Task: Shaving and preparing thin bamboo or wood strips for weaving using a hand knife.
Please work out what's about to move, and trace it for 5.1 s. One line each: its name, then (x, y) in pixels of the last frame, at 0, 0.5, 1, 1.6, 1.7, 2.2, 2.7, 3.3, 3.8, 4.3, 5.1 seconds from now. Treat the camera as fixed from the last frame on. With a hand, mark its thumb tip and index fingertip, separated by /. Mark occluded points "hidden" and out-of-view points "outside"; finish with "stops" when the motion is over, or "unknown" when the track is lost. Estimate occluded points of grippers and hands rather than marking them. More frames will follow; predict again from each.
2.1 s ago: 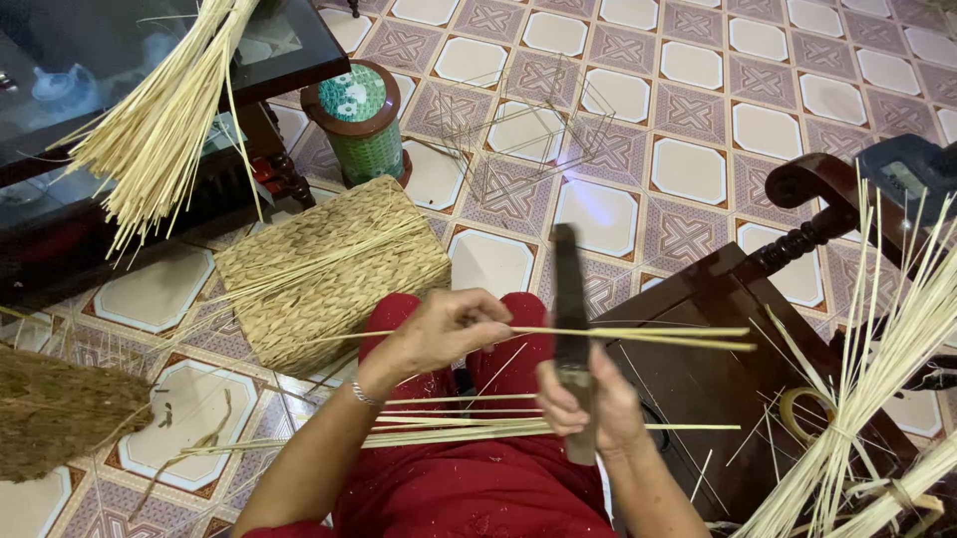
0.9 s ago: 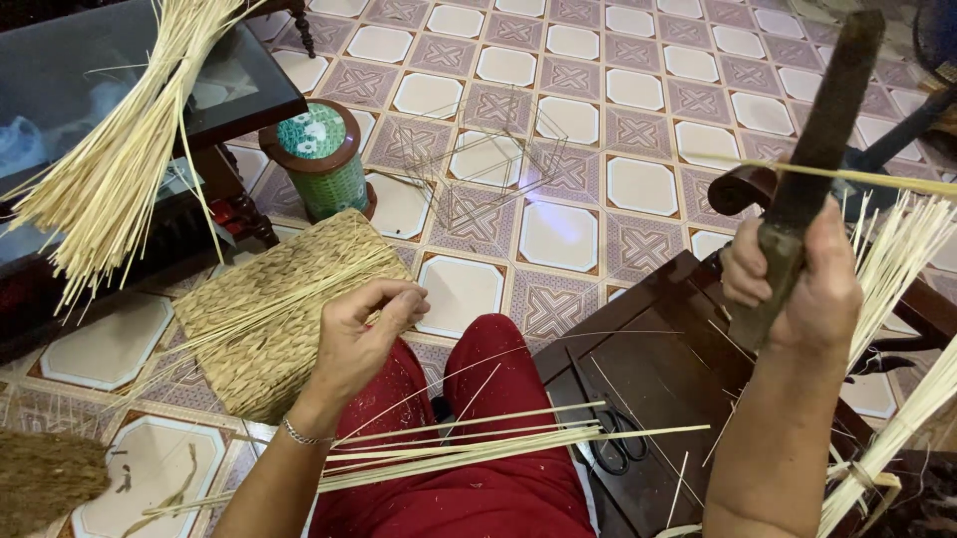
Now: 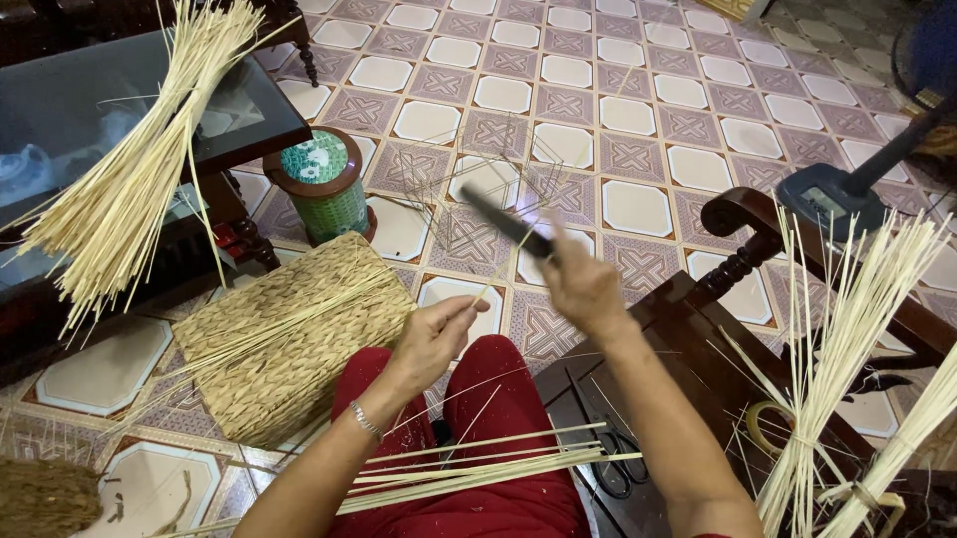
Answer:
long knife with wooden handle: (523, 235) (621, 168) (766, 149) (612, 287) (598, 307) (578, 319) (575, 311) (479, 394) (616, 311) (659, 286) (726, 319)
long split bamboo strips: (501, 269) (530, 250) (439, 264) (326, 281) (276, 283) (269, 374) (390, 311) (418, 298) (428, 300) (434, 323) (524, 311)
left hand: (472, 313)/(487, 310) (402, 378)/(418, 367) (240, 452)/(258, 429) (315, 393)/(321, 374) (317, 384)/(321, 369) (373, 387)/(367, 379) (453, 288)/(445, 284) (512, 301)/(507, 296) (513, 311)/(503, 310) (526, 339)/(524, 316) (502, 368)/(486, 305)
right hand: (532, 267)/(538, 228) (629, 197)/(663, 153) (768, 169)/(798, 144) (613, 314)/(609, 301) (594, 332)/(594, 322) (563, 343)/(568, 340) (533, 325)/(552, 305) (460, 396)/(480, 383) (564, 316)/(561, 291) (597, 293)/(597, 305) (717, 295)/(708, 307)

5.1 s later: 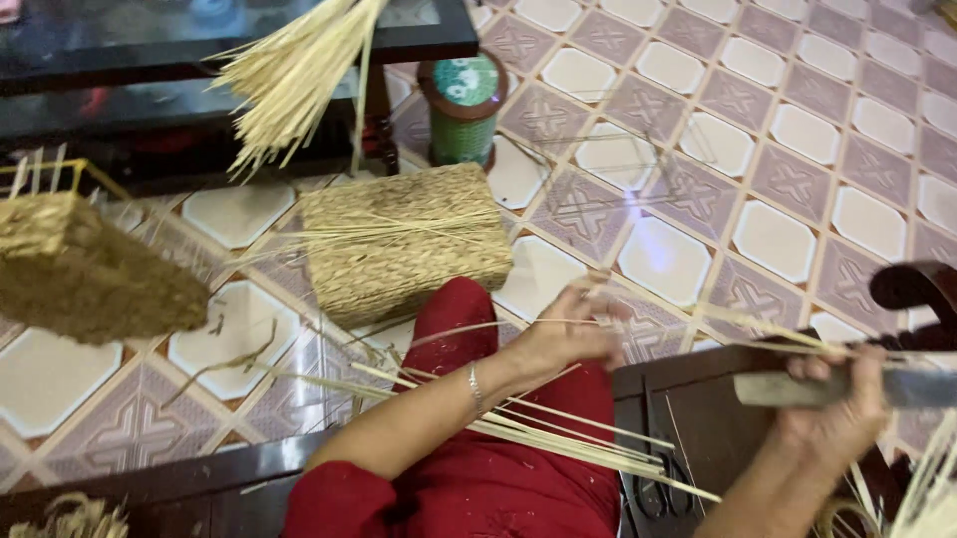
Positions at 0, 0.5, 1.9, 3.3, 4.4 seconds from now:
long knife with wooden handle: (875, 389) (826, 374) (840, 319) (855, 305) (902, 319)
long split bamboo strips: (643, 294) (580, 263) (539, 374) (573, 338) (619, 337)
left hand: (613, 340)/(610, 274) (515, 233)/(529, 238) (468, 335)/(481, 340) (465, 356)/(469, 368) (478, 372)/(467, 394)
right hand: (876, 359)/(857, 368) (821, 346)/(813, 350) (782, 298)/(771, 294) (778, 282)/(765, 282) (813, 292)/(861, 270)

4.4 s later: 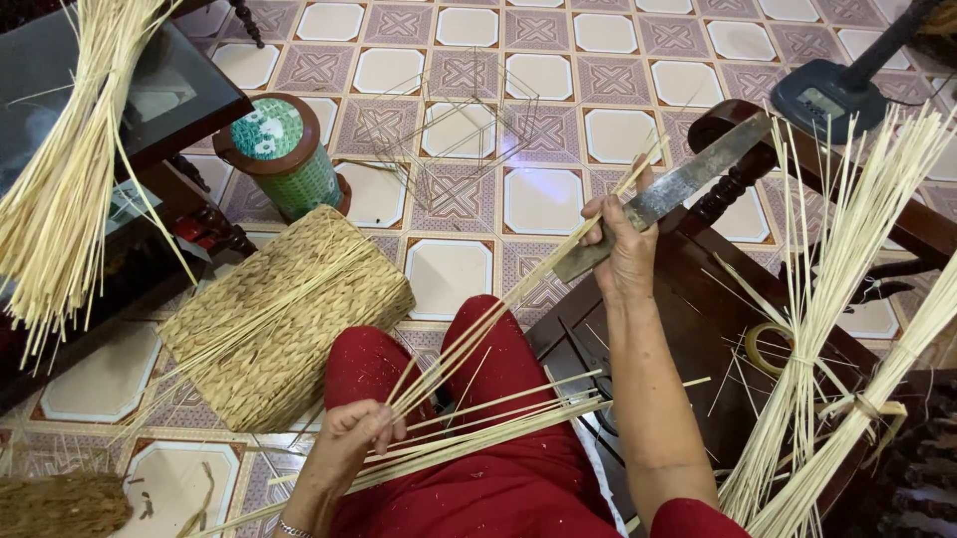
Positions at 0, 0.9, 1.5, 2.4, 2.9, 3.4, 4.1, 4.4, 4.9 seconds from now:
long knife with wooden handle: (665, 194) (668, 320) (637, 325) (615, 352) stops
long split bamboo strips: (486, 317) (386, 291) (401, 292) (421, 314) (426, 243) (416, 240) (258, 397) (256, 398) (299, 373)
left hand: (385, 414)/(386, 441) (361, 348)/(371, 371) (375, 341)/(384, 363) (384, 344)/(397, 358) (399, 351)/(410, 370) (398, 364)/(405, 336) (392, 352)/(378, 350) (383, 339)/(380, 343) (390, 325)/(388, 321)
right hand: (612, 198)/(644, 158) (651, 331)/(686, 296) (632, 350)/(642, 309) (437, 311)/(421, 296) (408, 314)/(392, 305) (414, 310)/(408, 315) (447, 326)/(435, 327) (426, 326)/(404, 297) (623, 367)/(627, 354)

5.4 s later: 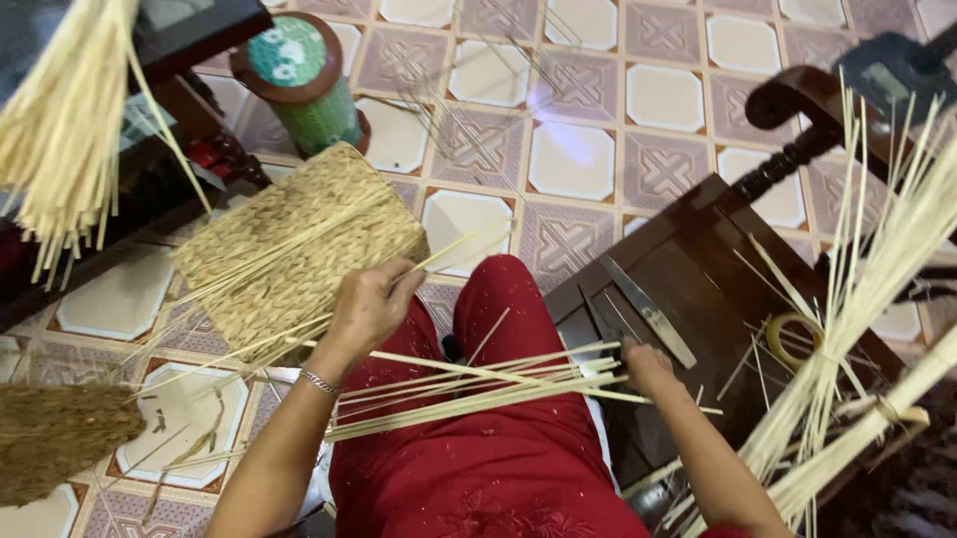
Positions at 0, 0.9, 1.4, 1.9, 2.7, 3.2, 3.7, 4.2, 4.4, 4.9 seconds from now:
black scissors: (613, 341) (588, 308) (502, 295) (503, 293) (546, 281) (495, 331) (442, 334) (467, 292) (479, 284) (492, 278)
long split bamboo strips: (314, 324) (294, 319) (289, 333) (290, 351) (172, 219) outside outside (78, 263) (90, 262) (98, 257)
left hand: (419, 273)/(416, 268) (378, 274)/(387, 274) (377, 288)/(379, 277) (383, 307)/(385, 297) (210, 196)/(219, 188) outside outside outside outside outside
right hand: (627, 371)/(629, 351) (631, 319)/(548, 310) (560, 289)/(455, 308) (564, 291)/(454, 302) (574, 292)/(491, 285) (515, 345)/(450, 335) (465, 338)/(391, 319) (481, 307)/(436, 275) (486, 298)/(443, 277) (498, 279)/(458, 282)

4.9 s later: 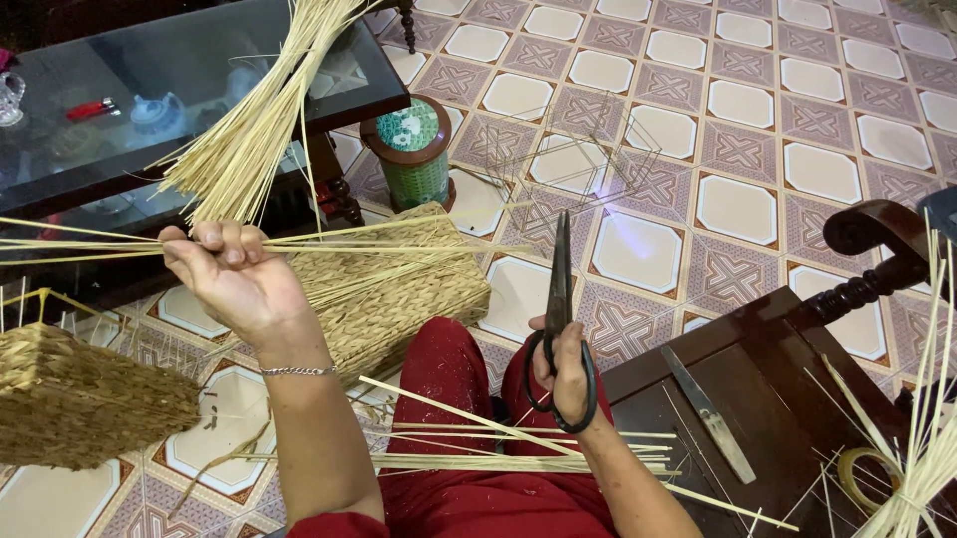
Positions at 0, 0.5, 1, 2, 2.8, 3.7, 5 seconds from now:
long knife with wooden handle: (707, 414) (707, 414) (707, 414) (707, 414) (707, 414) (707, 414) (725, 342)
black scissors: (559, 326) (580, 342) (552, 328) (603, 334) (627, 338) (750, 384) (750, 395)
long split bamboo strips: (254, 244) (240, 222) (239, 202) (374, 217) (400, 257) (369, 274) (369, 274)
small bunch of bamboo strips: (501, 457) (501, 457) (501, 457) (501, 457) (501, 457) (532, 437) (534, 433)
left hand: (163, 245)/(177, 237) (130, 226)/(150, 209) (198, 198)/(213, 186) (396, 194)/(401, 188) (417, 266)/(423, 256) (525, 426)/(524, 424) (548, 407)/(552, 404)
right hand: (578, 323)/(535, 321) (569, 381)/(585, 324) (543, 359)/(563, 316) (596, 344)/(609, 333) (623, 351)/(636, 342) (741, 401)/(750, 368) (726, 346)/(741, 341)

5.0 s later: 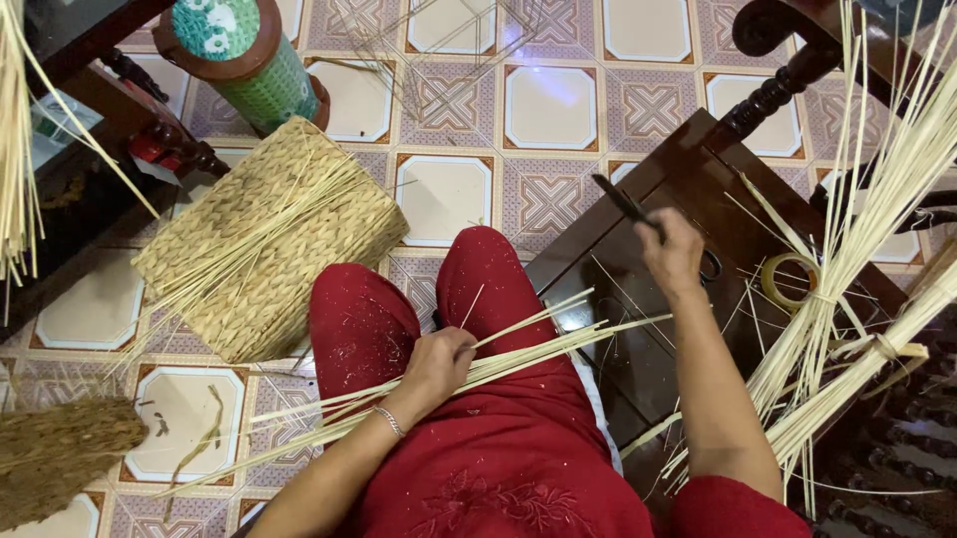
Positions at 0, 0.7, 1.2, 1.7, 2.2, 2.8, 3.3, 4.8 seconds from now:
long knife with wooden handle: (640, 218) (609, 309) (544, 305) (439, 358) (431, 394) (446, 426) (443, 431) (438, 431)
small bunch of bamboo strips: (464, 374) (433, 396) stops
single bamboo strip: (456, 350) (400, 311) (328, 330) (281, 408) (257, 411) (263, 439) (269, 442) (300, 444)
left hand: (468, 347)/(473, 341) (431, 305)/(434, 291) (328, 332)/(332, 326) (378, 376)/(373, 347) (361, 390)/(369, 374) (369, 441)/(377, 432) (377, 444)/(380, 436) (397, 459)/(394, 448)
right hand: (638, 226)/(651, 217) (616, 285)/(603, 260) (576, 300)/(516, 295) (464, 354)/(391, 347) (455, 400)/(375, 379) (469, 452)/(389, 401) (458, 467)/(387, 407) (455, 477)/(401, 428)

